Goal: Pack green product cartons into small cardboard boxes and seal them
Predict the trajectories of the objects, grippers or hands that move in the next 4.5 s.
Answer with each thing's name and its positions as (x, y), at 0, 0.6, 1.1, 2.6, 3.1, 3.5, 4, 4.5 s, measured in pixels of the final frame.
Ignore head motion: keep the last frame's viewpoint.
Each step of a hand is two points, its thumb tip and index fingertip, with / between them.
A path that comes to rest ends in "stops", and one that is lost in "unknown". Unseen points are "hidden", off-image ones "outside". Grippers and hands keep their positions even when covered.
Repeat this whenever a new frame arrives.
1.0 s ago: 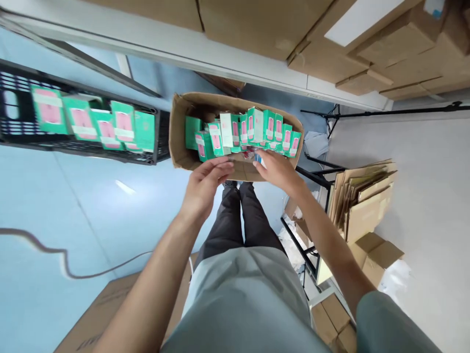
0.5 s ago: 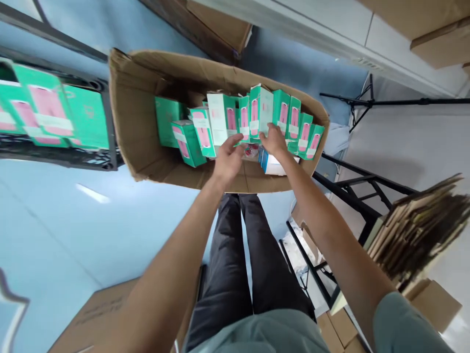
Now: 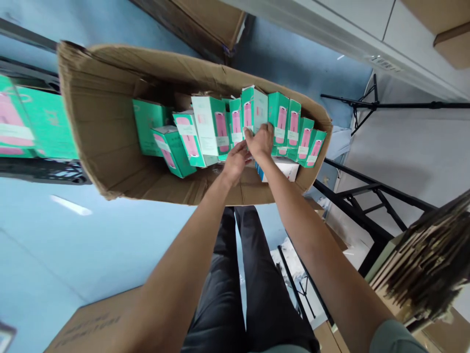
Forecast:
green carton with pink cup picture: (254, 111) (247, 114) (234, 200) outside outside outside outside outside
left hand: (251, 146)/(252, 140) (245, 160)/(245, 157) (214, 192)/(213, 182) outside outside outside outside outside
right hand: (245, 127)/(258, 126) (239, 116)/(255, 114) (227, 192)/(245, 182) outside outside outside outside outside

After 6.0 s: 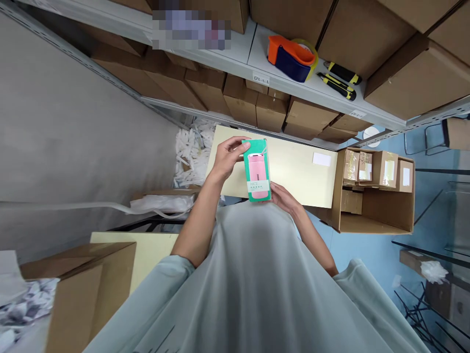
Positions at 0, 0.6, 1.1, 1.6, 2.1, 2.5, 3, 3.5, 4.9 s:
green carton with pink cup picture: (258, 171) (258, 163) (257, 174) (265, 170) (271, 174) (267, 170) (263, 151) (223, 170) (219, 146)
left hand: (251, 144)/(248, 142) (248, 140)/(242, 134) (240, 147)/(247, 147) (268, 151)/(261, 142) (274, 152)/(272, 151) (276, 153)/(267, 144) (232, 159)/(237, 156) unknown
right hand: (266, 183)/(258, 185) (252, 189)/(267, 165) (264, 200)/(255, 192) (270, 190)/(272, 170) (290, 188)/(273, 186) (263, 168)/(277, 140) (264, 131)/(274, 124) (195, 192)/(200, 185) (197, 169)/(204, 154)

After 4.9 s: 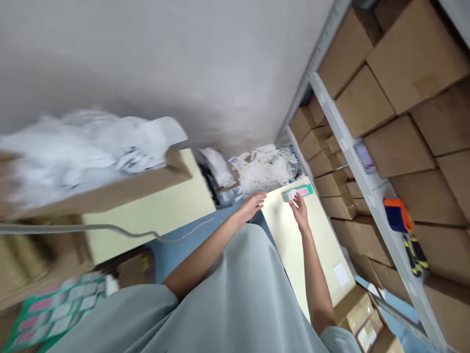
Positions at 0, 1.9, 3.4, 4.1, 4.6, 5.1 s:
small brown cardboard box: hidden hidden (320, 260) (326, 247) (331, 255) (331, 257)
left hand: (264, 196)/(265, 195) outside (302, 231)/(298, 216) (300, 230)/(306, 221) (303, 237)/(313, 230) (305, 240)/(309, 228)

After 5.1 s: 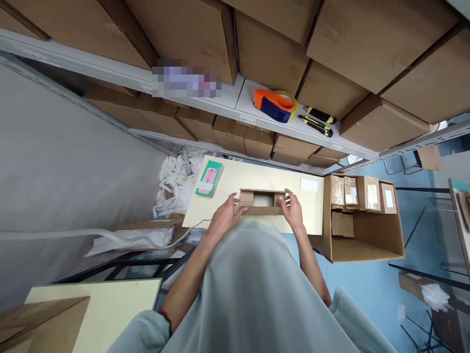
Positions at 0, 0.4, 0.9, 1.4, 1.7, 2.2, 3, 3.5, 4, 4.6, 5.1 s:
orange and blue tape dispenser: (275, 105) (275, 105) (275, 105) (275, 105) (275, 105) (269, 100) (256, 176) (248, 190) (244, 205) (261, 204) (266, 206)
left hand: (245, 208)/(241, 195) (245, 198)/(247, 193) (239, 194)/(241, 191) (249, 198)/(253, 198) (248, 198)/(252, 196) (270, 122)/(273, 115) (248, 194)/(249, 189) (232, 210)/(238, 204) (229, 190)/(234, 189) (253, 192)/(252, 196) (260, 200)/(264, 205)
right hand: (280, 198)/(284, 191) (279, 200)/(279, 196) (273, 205)/(272, 199) (286, 202)/(283, 199) (285, 200)/(281, 196) (274, 110)/(276, 101) (247, 190)/(251, 179) (234, 205)/(241, 196) (241, 221)/(245, 205) (260, 221)/(261, 209) (265, 224)/(264, 214)

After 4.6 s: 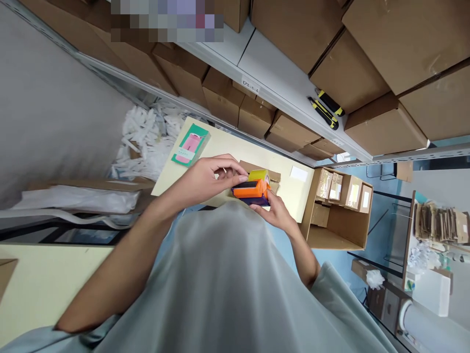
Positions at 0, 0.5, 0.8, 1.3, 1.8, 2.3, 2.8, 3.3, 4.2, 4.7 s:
small brown cardboard box: (263, 176) (263, 176) (263, 176) (263, 176) (263, 176) (263, 176) (263, 176) (263, 176) (252, 178) (261, 182)
orange and blue tape dispenser: (253, 188) (255, 192) (262, 204) (264, 214) (273, 205) (266, 181) (260, 184) (263, 187) (257, 183) (253, 184)
left hand: (248, 175)/(244, 178) (254, 184)/(256, 190) (254, 214)/(264, 217) (239, 248)/(276, 235) (222, 238)/(237, 235) (220, 174)/(219, 176) (220, 174)/(221, 176) (226, 175)/(227, 177) (249, 190)/(239, 170) unknown
right hand: (248, 206)/(250, 193) (252, 209)/(252, 199) (253, 225)/(260, 218) (254, 232)/(261, 222) (267, 223)/(274, 217) (262, 189)/(268, 189) (253, 188)/(262, 189) (251, 189)/(261, 190) (251, 188)/(264, 188) (249, 187)/(251, 185)

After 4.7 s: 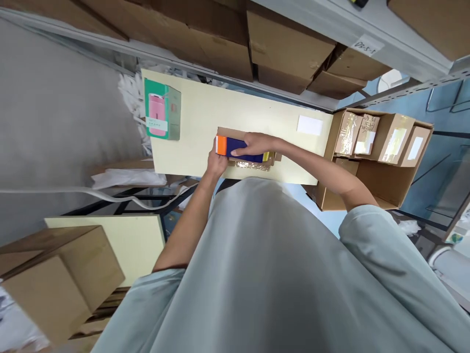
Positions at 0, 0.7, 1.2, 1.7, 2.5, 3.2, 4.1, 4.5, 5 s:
small brown cardboard box: (245, 149) (250, 151) (252, 151) (252, 149) (254, 148) (234, 154) (251, 148) (250, 151) (227, 133)
orange and blue tape dispenser: (242, 149) (243, 149) (268, 155) (308, 157) (300, 150) outside hidden hidden outside
right hand: (232, 155)/(237, 150) (233, 156)/(233, 149) (256, 162)/(260, 155) (299, 167)/(309, 166) (292, 156)/(296, 157) outside (254, 147)/(279, 138) (276, 148)/(280, 138) (276, 151)/(276, 142)

